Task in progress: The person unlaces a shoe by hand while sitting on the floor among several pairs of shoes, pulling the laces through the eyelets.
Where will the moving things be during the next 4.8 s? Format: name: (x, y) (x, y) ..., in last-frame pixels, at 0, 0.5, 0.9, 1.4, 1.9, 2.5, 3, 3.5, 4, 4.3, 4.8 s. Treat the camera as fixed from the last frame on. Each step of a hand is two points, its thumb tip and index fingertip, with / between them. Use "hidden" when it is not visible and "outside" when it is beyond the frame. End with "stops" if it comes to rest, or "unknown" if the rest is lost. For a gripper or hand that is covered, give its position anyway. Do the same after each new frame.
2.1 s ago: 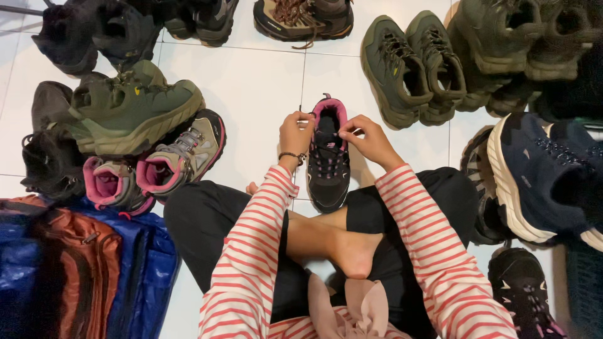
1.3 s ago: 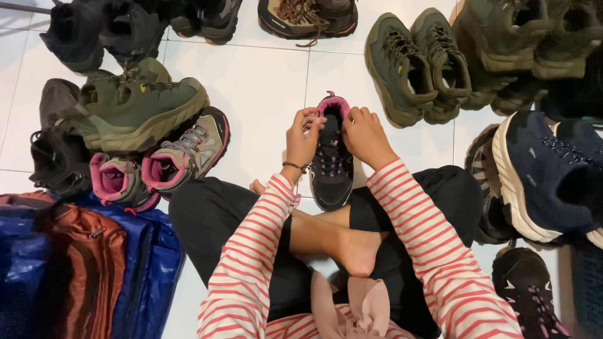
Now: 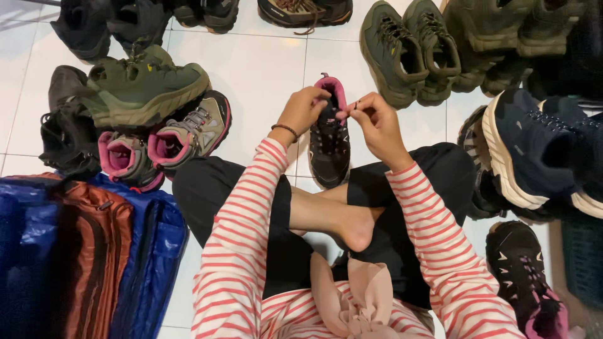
black shoe with pink lining: (330, 135) (329, 135) (338, 140) (319, 134) (311, 127) (311, 125) (310, 126) (314, 132) (318, 126) stops
left hand: (326, 101)/(330, 94) (325, 115)/(329, 111) (344, 121)/(352, 120) (315, 110)/(317, 107) (329, 137)/(322, 123) (302, 126)/(314, 130) (309, 133)/(314, 137) (269, 120)/(274, 126) (250, 126)/(261, 132) (250, 123)/(252, 136) (272, 121)/(266, 119)
right hand: (348, 111)/(353, 114) (350, 152)/(352, 155) (336, 173)/(338, 173) (351, 151)/(353, 152) (324, 124)/(317, 124) (313, 139)/(318, 133) (313, 126)/(313, 126) (347, 104)/(348, 110) (405, 98)/(389, 131) (455, 171)/(408, 204) (385, 156)/(371, 172)

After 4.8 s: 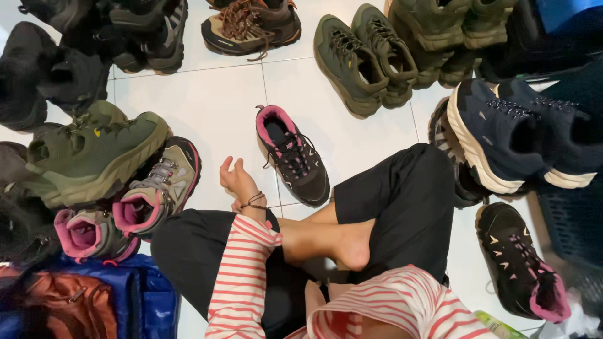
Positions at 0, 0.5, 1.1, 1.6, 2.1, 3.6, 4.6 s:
left hand: (241, 161)/(235, 160) (274, 137)/(285, 131) (284, 145)/(288, 138) (290, 148)/(291, 141) (290, 144)/(285, 135) (274, 137)/(285, 140) (287, 161)/(284, 161)
right hand: (368, 200)/(357, 214) (317, 195)/(322, 200) (288, 188)/(296, 188) (302, 202)/(293, 174) (306, 184)/(309, 160) (311, 123)/(312, 134) (303, 157)/(308, 156)

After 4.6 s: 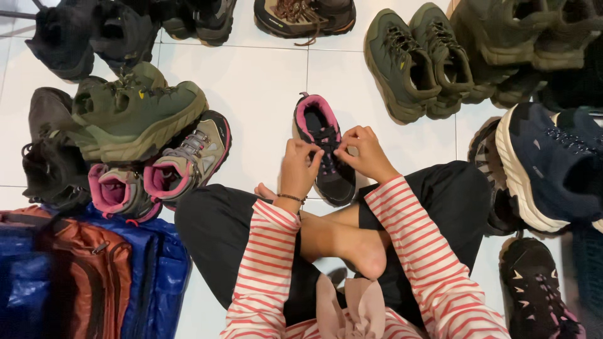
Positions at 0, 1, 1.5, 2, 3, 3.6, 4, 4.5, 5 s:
left hand: (321, 152)/(317, 152) (320, 138)/(325, 133) (322, 140)/(324, 135) (330, 142)/(329, 139) (320, 142)/(317, 143) (317, 138)/(312, 142) (320, 139)/(316, 143) (328, 141)/(319, 143) (329, 138)/(324, 141)
right hand: (337, 152)/(342, 151) (330, 140)/(332, 135) (329, 140)/(326, 140) (330, 140)/(332, 130) (324, 145)/(326, 139) (334, 135)/(338, 127) (322, 148)/(321, 139) (331, 141)/(334, 135) (328, 145)/(334, 134)

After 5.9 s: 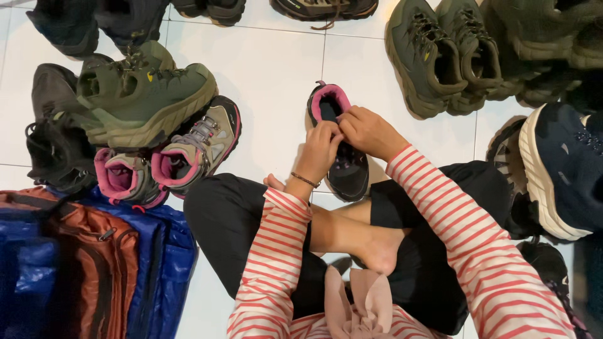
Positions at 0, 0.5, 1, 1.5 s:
left hand: (345, 135)/(338, 136) (339, 137)/(331, 138) (330, 142)/(324, 147) (310, 129)/(306, 127)
right hand: (335, 131)/(346, 126) (344, 127)/(348, 120) (351, 111)/(352, 107) (326, 138)/(335, 98)

